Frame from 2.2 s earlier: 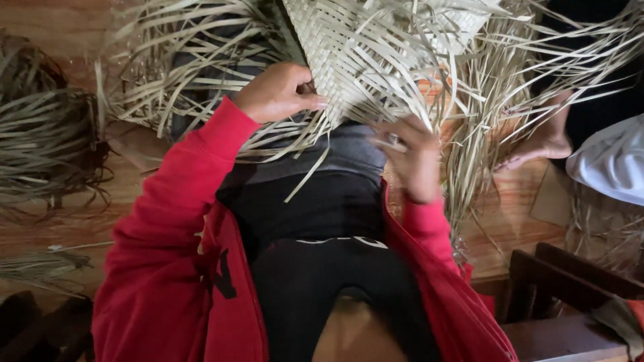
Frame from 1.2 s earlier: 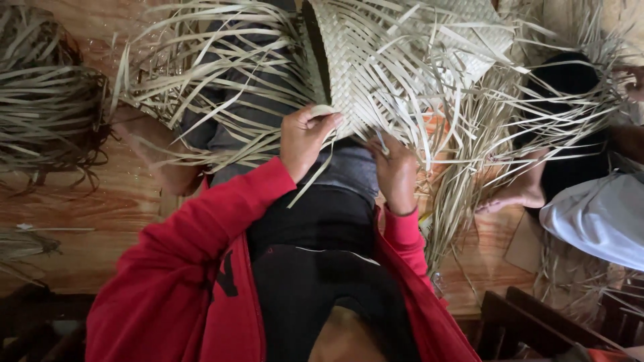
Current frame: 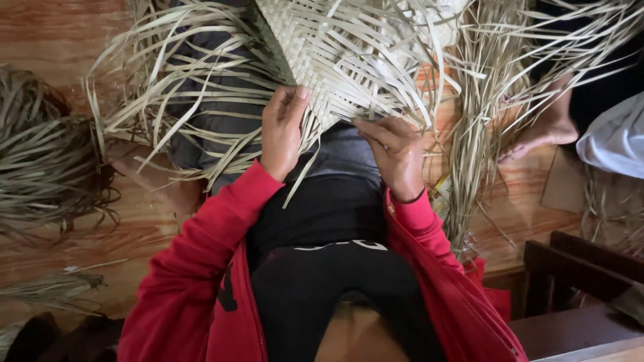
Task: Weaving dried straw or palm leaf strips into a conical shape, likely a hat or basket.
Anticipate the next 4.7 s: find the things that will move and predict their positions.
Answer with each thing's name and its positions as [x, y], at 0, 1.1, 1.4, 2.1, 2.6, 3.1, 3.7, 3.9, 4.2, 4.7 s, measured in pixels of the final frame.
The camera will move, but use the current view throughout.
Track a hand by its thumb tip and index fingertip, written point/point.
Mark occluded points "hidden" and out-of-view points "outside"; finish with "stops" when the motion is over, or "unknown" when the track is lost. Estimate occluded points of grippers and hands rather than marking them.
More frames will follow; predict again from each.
left hand: [304, 90]/[311, 100] [321, 112]/[314, 126] [320, 114]/[323, 116] [316, 118]/[315, 122] [323, 125]/[320, 135] [314, 122]/[322, 114] [314, 119]/[322, 119] [316, 120]/[323, 121] [315, 116]/[320, 115] [311, 115]/[316, 111]
right hand: [359, 132]/[356, 125] [364, 127]/[356, 123] [368, 128]/[357, 125] [357, 132]/[345, 127] [351, 133]/[349, 127] [365, 134]/[346, 128] [351, 136]/[348, 129] [352, 135]/[352, 130] [353, 138]/[351, 132] [346, 142]/[341, 135]

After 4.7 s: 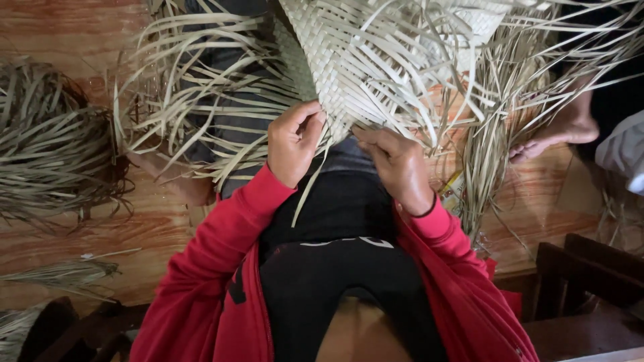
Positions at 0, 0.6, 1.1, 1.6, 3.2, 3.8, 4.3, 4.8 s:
left hand: [320, 115]/[325, 111] [324, 119]/[324, 110] [327, 119]/[327, 110] [325, 121]/[331, 117] [61, 248]/[73, 245] [319, 126]/[324, 123] [338, 143]/[338, 123] [316, 112]/[317, 108]
right hand: [355, 143]/[351, 135] [356, 139]/[355, 131] [371, 139]/[356, 132] [355, 141]/[359, 135] [346, 116]/[358, 113] [353, 123]/[361, 118] [340, 134]/[345, 139] [347, 114]/[354, 103]

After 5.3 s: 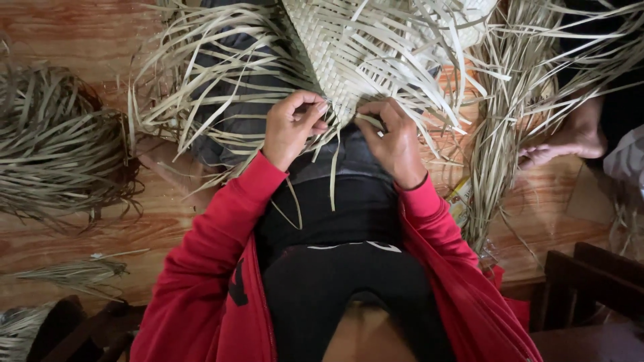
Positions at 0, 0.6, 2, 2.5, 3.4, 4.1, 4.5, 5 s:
woven palm leaf basket with loose strips: [374, 52] [370, 54] [371, 65] [376, 66] [374, 51] [375, 45] [372, 44] [369, 44]
left hand: [322, 105]/[322, 100] [332, 91]/[313, 84] [330, 127]/[315, 130] [319, 110]/[319, 106] [252, 52]/[250, 47] [331, 105]/[325, 105] [320, 98]/[312, 96] [321, 99]/[312, 92]
right hand: [355, 120]/[359, 112] [358, 122]/[360, 115] [437, 145]/[439, 139] [527, 150]/[552, 139] [359, 131]/[360, 122] [349, 121]/[351, 119] [414, 143]/[419, 137] [437, 153]/[437, 151]

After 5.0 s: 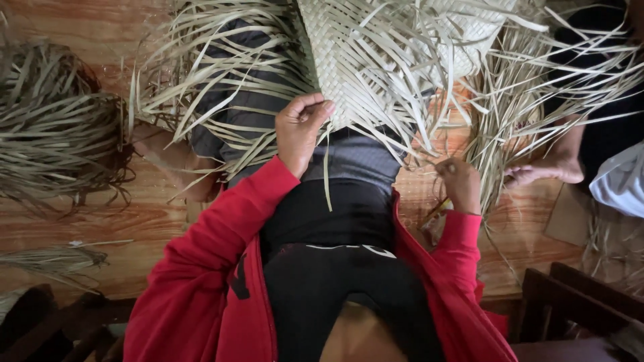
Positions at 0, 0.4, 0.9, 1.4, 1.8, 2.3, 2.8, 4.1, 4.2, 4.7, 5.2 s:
woven palm leaf basket with loose strips: [387, 56] [385, 67] [393, 75] [393, 77] [390, 78] [394, 77] [391, 80] stops
left hand: [336, 104]/[326, 98] [330, 94]/[330, 97] [338, 100]/[338, 107] [360, 121]/[346, 108] [350, 123]/[347, 128] [351, 126]/[343, 141] [353, 124]/[341, 141] [346, 134]/[341, 147] [346, 135]/[340, 150] [341, 132]/[337, 145] [343, 138]/[342, 147]
right hand: [438, 168]/[438, 167] [438, 153]/[432, 143] [387, 144]/[381, 137] [385, 140]/[378, 136] [384, 140]/[376, 138] [390, 141]/[372, 141] [377, 143]/[370, 141] [381, 146]/[375, 145] [377, 152]/[375, 146] [375, 150]/[373, 150] [365, 150]/[372, 144]

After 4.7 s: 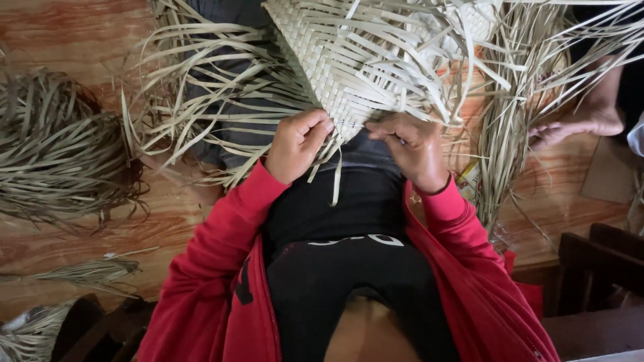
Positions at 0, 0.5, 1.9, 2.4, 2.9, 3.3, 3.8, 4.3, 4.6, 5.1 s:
woven palm leaf basket with loose strips: [370, 58] [372, 57] [403, 28] [372, 45] [377, 52] [375, 55] [380, 48] [378, 30] [384, 46] [375, 44]
left hand: [330, 121]/[327, 134] [333, 126]/[334, 136] [204, 208]/[208, 199] [322, 125]/[322, 127] [332, 125]/[325, 118] [332, 124]/[323, 119] [341, 118]/[319, 106] [343, 122]/[328, 118] [333, 124]/[322, 130] [316, 124]/[309, 131]
right hand: [371, 133]/[367, 133] [360, 135]/[366, 127] [357, 118]/[361, 112] [355, 135]/[361, 127] [357, 134]/[366, 127] [354, 133]/[364, 127] [352, 131]/[361, 127] [351, 134]/[360, 129] [353, 135]/[353, 129] [376, 145]/[350, 135]

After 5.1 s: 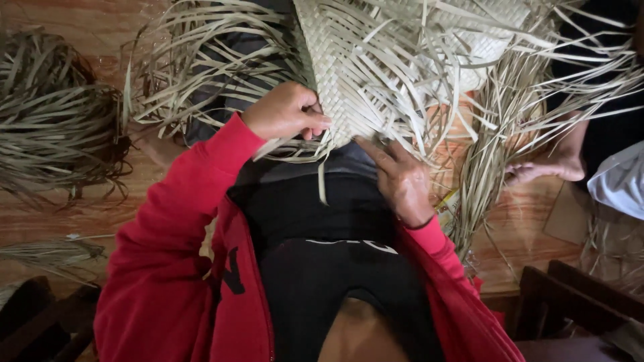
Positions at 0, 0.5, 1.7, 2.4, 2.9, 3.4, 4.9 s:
woven palm leaf basket with loose strips: [394, 62] [401, 55] [401, 40] [380, 45] [400, 68] [398, 70] [395, 77]
left hand: [326, 127]/[317, 132] [282, 84]/[282, 68] [333, 95]/[325, 85] [316, 83]/[320, 88] [336, 89]/[336, 97] [343, 102]/[338, 102] [349, 127]/[344, 135]
right hand: [379, 156]/[357, 143] [398, 164]/[392, 148] [421, 196]/[420, 191] [551, 220]/[552, 129] [377, 153]/[382, 142] [380, 148]/[380, 141] [368, 150]/[377, 145]

